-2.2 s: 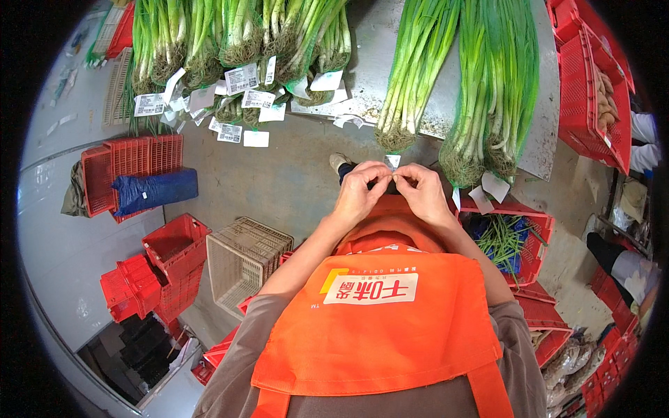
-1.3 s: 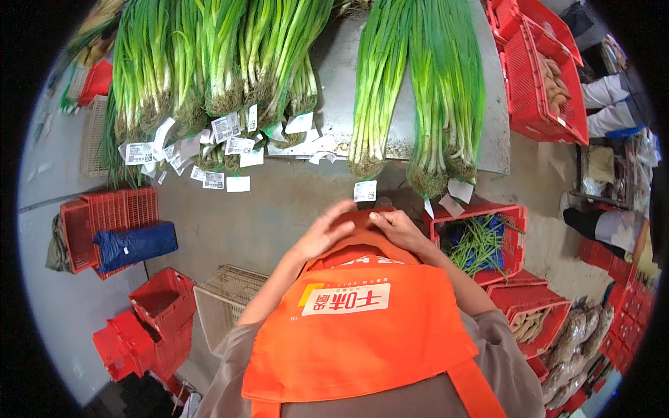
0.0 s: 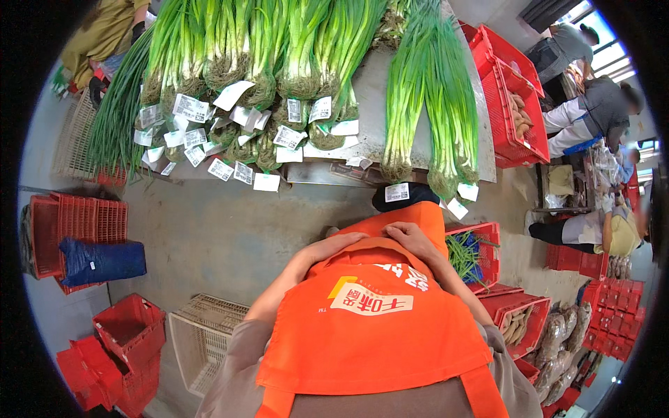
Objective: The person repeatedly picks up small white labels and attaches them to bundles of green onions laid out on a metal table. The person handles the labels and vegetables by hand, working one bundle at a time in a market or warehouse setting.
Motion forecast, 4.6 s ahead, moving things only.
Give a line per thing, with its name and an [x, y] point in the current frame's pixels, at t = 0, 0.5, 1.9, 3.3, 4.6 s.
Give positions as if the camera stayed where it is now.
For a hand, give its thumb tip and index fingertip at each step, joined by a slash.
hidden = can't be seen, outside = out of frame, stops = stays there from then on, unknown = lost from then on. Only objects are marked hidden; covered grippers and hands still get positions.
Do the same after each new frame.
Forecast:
left hand: [360, 235]/[373, 240] [351, 221]/[351, 227] [372, 192]/[368, 184] [387, 204]/[385, 200] [387, 204]/[385, 202]
right hand: [388, 229]/[383, 232] [401, 224]/[395, 225] [394, 200]/[390, 197] stops

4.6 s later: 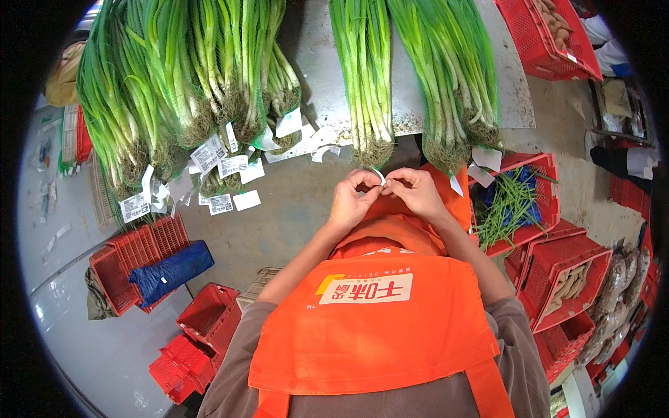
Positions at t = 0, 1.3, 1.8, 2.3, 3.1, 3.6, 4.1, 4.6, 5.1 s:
right hand: [389, 183]/[385, 182] [390, 184]/[390, 182] [389, 184]/[387, 183] [388, 186]/[385, 179] [396, 191]/[386, 187] stops

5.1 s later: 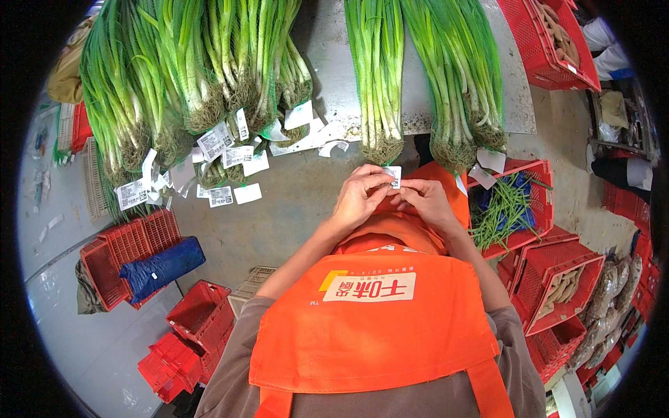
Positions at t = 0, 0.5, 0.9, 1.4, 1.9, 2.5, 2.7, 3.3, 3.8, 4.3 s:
right hand: [403, 190]/[391, 186] [403, 188]/[393, 186] [403, 186]/[396, 184] [400, 188]/[397, 186] [393, 189]/[393, 185] stops

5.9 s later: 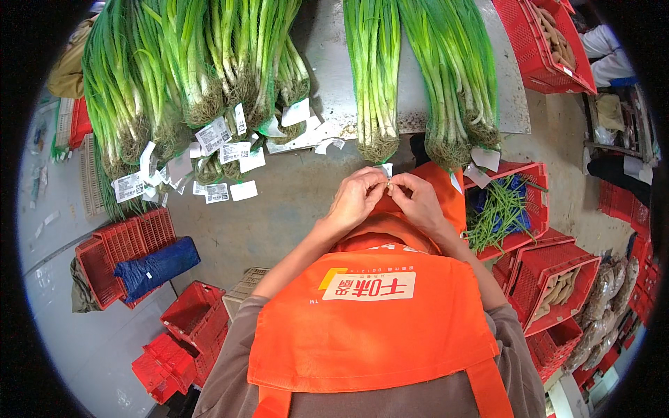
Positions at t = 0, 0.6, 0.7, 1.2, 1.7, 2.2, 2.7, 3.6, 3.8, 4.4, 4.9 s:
left hand: [383, 187]/[385, 181] [383, 186]/[385, 184] [383, 185]/[385, 183] [383, 185]/[385, 185] [373, 178]/[372, 171] [366, 182]/[369, 173] [372, 178]/[373, 170] [379, 176]/[382, 173] [381, 178]/[382, 176] stops
right hand: [392, 190]/[391, 184] [394, 189]/[394, 185] [393, 189]/[393, 185] [394, 183]/[393, 182] [400, 175]/[397, 177] [396, 175]/[395, 177] [393, 178]/[393, 177] stops

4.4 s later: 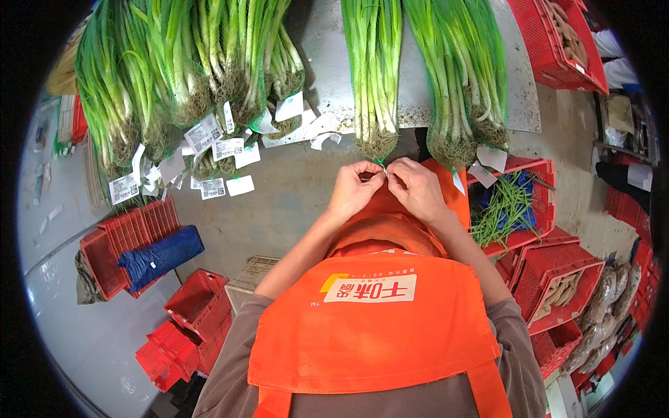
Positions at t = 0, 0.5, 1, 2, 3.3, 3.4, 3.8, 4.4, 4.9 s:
right hand: [393, 178]/[393, 170] [393, 177]/[392, 172] [391, 176]/[390, 173] [389, 186]/[384, 179] stops

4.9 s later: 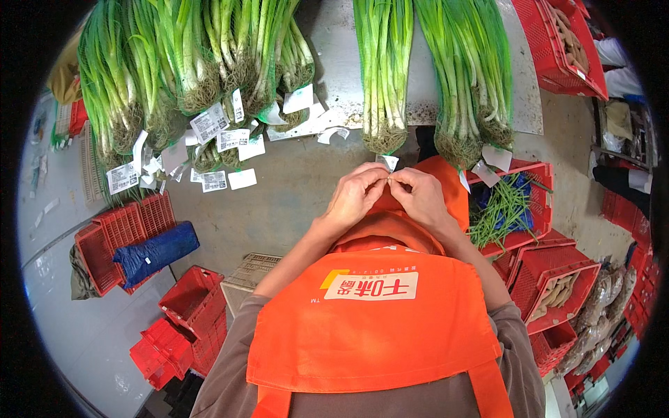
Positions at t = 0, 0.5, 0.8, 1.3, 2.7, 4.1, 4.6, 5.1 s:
left hand: [383, 183]/[385, 176] [382, 183]/[383, 177] [382, 184]/[385, 176] [381, 182]/[383, 176] [380, 179]/[383, 173] [379, 179]/[381, 174] [384, 181]/[384, 176] [373, 170]/[374, 161]

